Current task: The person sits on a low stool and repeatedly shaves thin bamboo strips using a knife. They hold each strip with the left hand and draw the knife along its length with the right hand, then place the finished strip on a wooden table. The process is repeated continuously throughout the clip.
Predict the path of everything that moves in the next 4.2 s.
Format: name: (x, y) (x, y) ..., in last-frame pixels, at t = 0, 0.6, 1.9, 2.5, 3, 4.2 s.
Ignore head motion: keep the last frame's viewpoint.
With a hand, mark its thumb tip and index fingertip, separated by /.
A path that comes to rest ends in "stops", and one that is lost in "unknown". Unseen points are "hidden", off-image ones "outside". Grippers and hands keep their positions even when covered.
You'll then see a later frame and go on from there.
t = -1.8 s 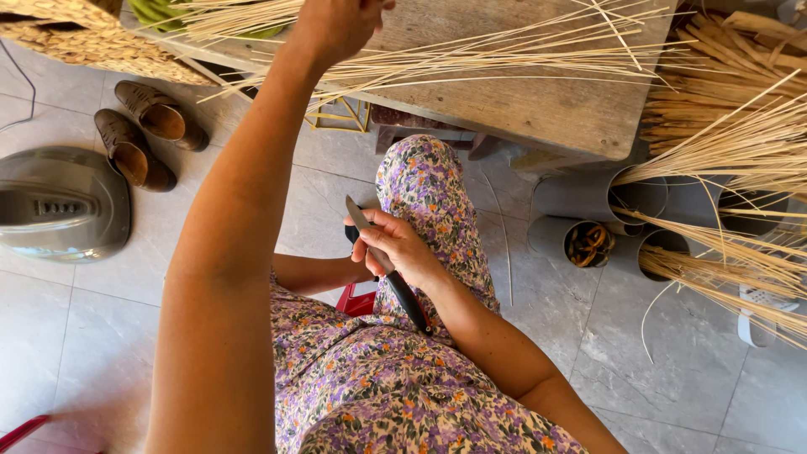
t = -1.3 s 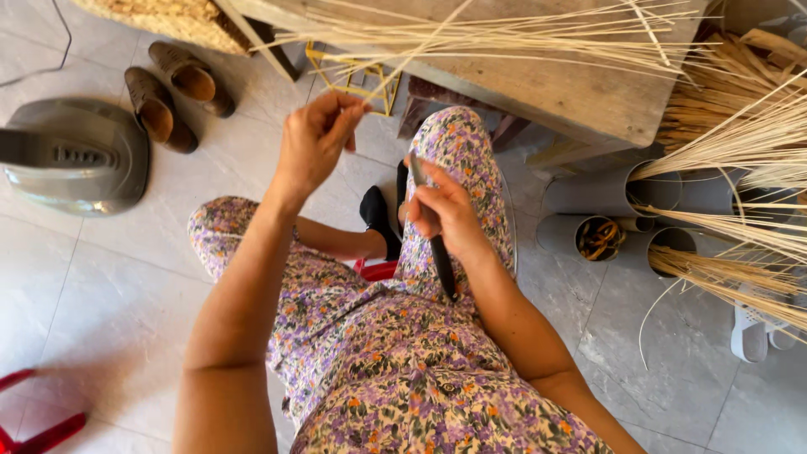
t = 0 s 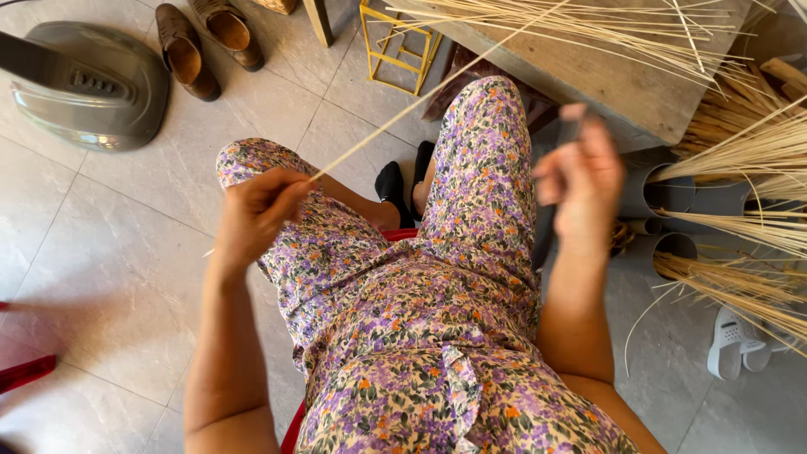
black-handled knife: (559, 189) (484, 205) (521, 200) (500, 226) (510, 204) (527, 190)
thin bamboo strip: (391, 121) (504, 135) (478, 164) (470, 144) (470, 164) (515, 140)
left hand: (310, 183)/(315, 182) (372, 195)/(376, 195) (365, 208)/(367, 203) (366, 197)/(370, 195) (370, 210)/(374, 213) (366, 204)/(370, 208)
right hand: (563, 146)/(567, 117) (475, 166)/(464, 150) (522, 164)/(517, 144) (492, 195)/(484, 159) (508, 165)/(500, 146) (529, 150)/(519, 134)

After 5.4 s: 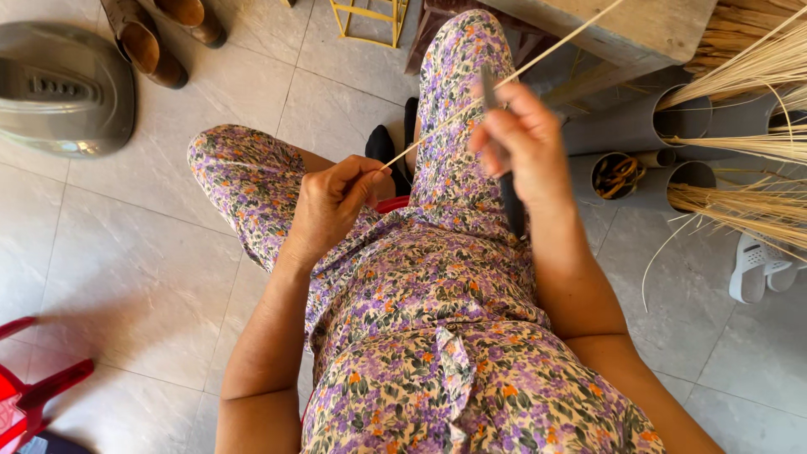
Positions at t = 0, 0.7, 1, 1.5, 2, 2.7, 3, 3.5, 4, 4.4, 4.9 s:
black-handled knife: (502, 154) (472, 170) (461, 177) (453, 186) (530, 133) (512, 142) (444, 192) (512, 146) (492, 160) (462, 175) (479, 161)
thin bamboo strip: (485, 95) (470, 89) (478, 89) (484, 74) (504, 79) (493, 89) (488, 85) (496, 90) (484, 91) (455, 108) (428, 126)
left hand: (380, 173)/(385, 170) (388, 164)/(389, 158) (395, 164)/(396, 158) (397, 162)/(398, 152) (373, 182)/(376, 175) (369, 186)/(381, 192) (382, 178)/(392, 185) (360, 188)/(370, 193) (345, 193)/(353, 198) (327, 190)/(319, 160) (351, 192)/(362, 192)
right hand: (494, 114)/(482, 93) (452, 139)/(442, 108) (443, 144)/(430, 126) (437, 150)/(426, 119) (517, 92)/(513, 58) (499, 101)/(486, 84) (425, 162)/(409, 137) (493, 108)/(483, 84) (476, 120)/(465, 107) (447, 137)/(433, 122) (462, 122)/(448, 105)

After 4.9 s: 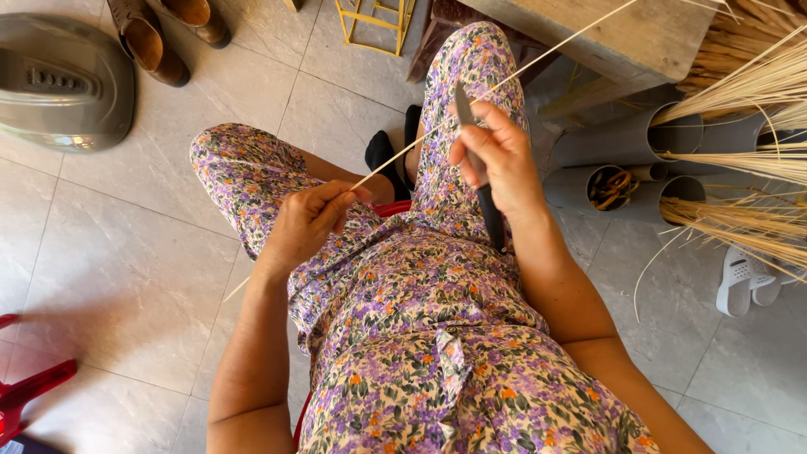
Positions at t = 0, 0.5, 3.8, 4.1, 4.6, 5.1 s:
black-handled knife: (479, 168) (552, 146) (418, 171) (416, 168) (420, 164) (432, 172)
thin bamboo strip: (431, 132) (372, 166) hidden hidden hidden hidden
left hand: (354, 193)/(364, 194) (298, 211)/(311, 212) outside outside unknown
right hand: (464, 129)/(451, 112) (562, 94)/(557, 74) (391, 140)/(377, 136) (390, 139)/(378, 137) (393, 135)/(381, 132) (403, 127)/(388, 126)

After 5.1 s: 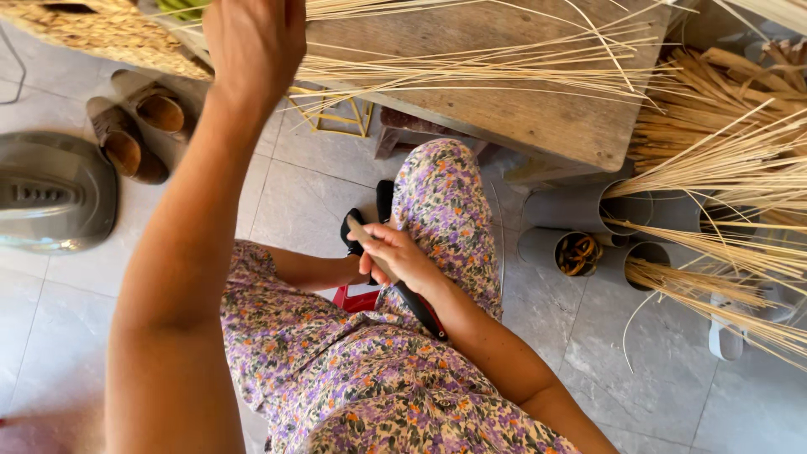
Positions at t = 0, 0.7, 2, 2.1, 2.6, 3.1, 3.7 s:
black-handled knife: (397, 280) (377, 323) (399, 340) (417, 317) (535, 267) (408, 326) (553, 255)
thin bamboo strip: hidden (370, 226) (386, 271) (360, 291) (291, 300) (372, 284) (293, 323)
right hand: (363, 241)/(350, 237) (351, 299)/(338, 262) (370, 308)/(356, 282) (394, 287)/(381, 264) (543, 217)/(541, 189) (380, 296)/(365, 279) (568, 207)/(569, 183)

